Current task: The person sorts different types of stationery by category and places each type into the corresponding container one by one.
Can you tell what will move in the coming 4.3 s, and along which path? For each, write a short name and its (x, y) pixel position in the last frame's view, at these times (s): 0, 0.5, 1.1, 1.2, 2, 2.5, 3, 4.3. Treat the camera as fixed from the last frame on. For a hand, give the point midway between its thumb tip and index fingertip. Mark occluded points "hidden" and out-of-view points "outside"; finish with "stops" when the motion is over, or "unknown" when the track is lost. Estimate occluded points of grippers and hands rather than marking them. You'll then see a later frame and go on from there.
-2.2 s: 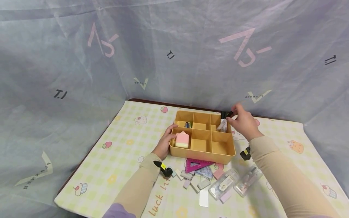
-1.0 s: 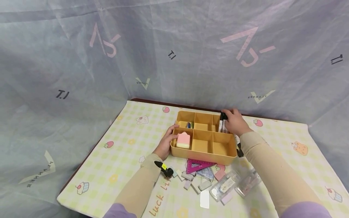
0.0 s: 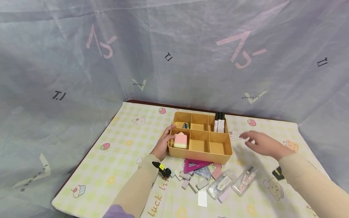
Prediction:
clear case with pink compass: (245, 180) (245, 180) (249, 178) (251, 175) (250, 129) (216, 112) (199, 119) (196, 120)
right hand: (243, 139) (253, 175) (256, 171) (258, 168) (260, 117) (223, 103) (200, 113) (200, 113)

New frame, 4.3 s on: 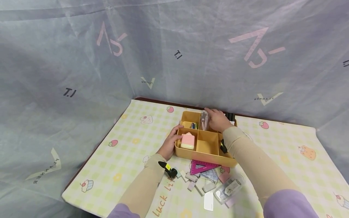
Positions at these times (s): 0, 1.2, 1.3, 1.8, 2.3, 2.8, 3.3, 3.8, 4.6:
clear case with grey compass: (228, 190) (228, 190) (228, 190) (230, 188) (237, 174) (229, 119) (219, 118) (214, 121) (214, 121)
right hand: (209, 113) (243, 176) (244, 181) (241, 184) (249, 166) (239, 112) (223, 109) (214, 115) (213, 112)

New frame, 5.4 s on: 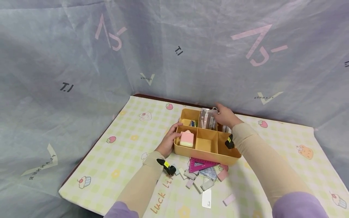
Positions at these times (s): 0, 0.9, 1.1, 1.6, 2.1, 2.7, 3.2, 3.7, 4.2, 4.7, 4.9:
pale lilac eraser: (229, 200) (229, 200) (229, 200) hidden hidden (237, 150) (227, 143) hidden hidden hidden (226, 153)
right hand: (215, 107) (235, 149) (233, 176) (227, 204) (228, 201) (237, 151) (225, 143) (223, 148) (223, 149) (229, 148) (230, 153)

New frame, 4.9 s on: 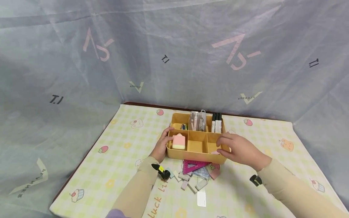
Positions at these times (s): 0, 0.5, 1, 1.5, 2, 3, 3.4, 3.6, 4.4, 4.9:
salmon pink eraser: (215, 174) (215, 174) (215, 172) (215, 169) (216, 167) (216, 143) stops
right hand: (219, 152) (215, 170) (213, 178) (213, 177) (215, 167) (215, 146) (214, 145) (215, 144) (203, 154) (195, 169)

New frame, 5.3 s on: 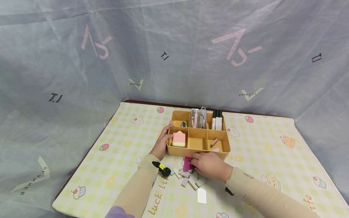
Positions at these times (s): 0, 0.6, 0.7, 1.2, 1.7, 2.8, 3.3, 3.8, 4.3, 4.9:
magenta triangle ruler: (189, 163) (188, 160) (188, 160) (189, 154) (196, 137) (197, 138) (196, 139) (196, 142) (195, 142) (199, 143)
right hand: (195, 167) (196, 162) (195, 162) (197, 154) (205, 139) (205, 139) (204, 144) (202, 146) (203, 146) (204, 157)

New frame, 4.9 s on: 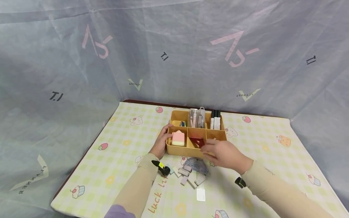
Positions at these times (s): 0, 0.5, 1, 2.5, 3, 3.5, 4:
grey-white eraser: (200, 180) (200, 180) (199, 181) (214, 142) (213, 146) hidden hidden
right hand: (203, 155) (202, 181) (201, 182) (215, 143) (213, 145) (213, 146) (207, 151)

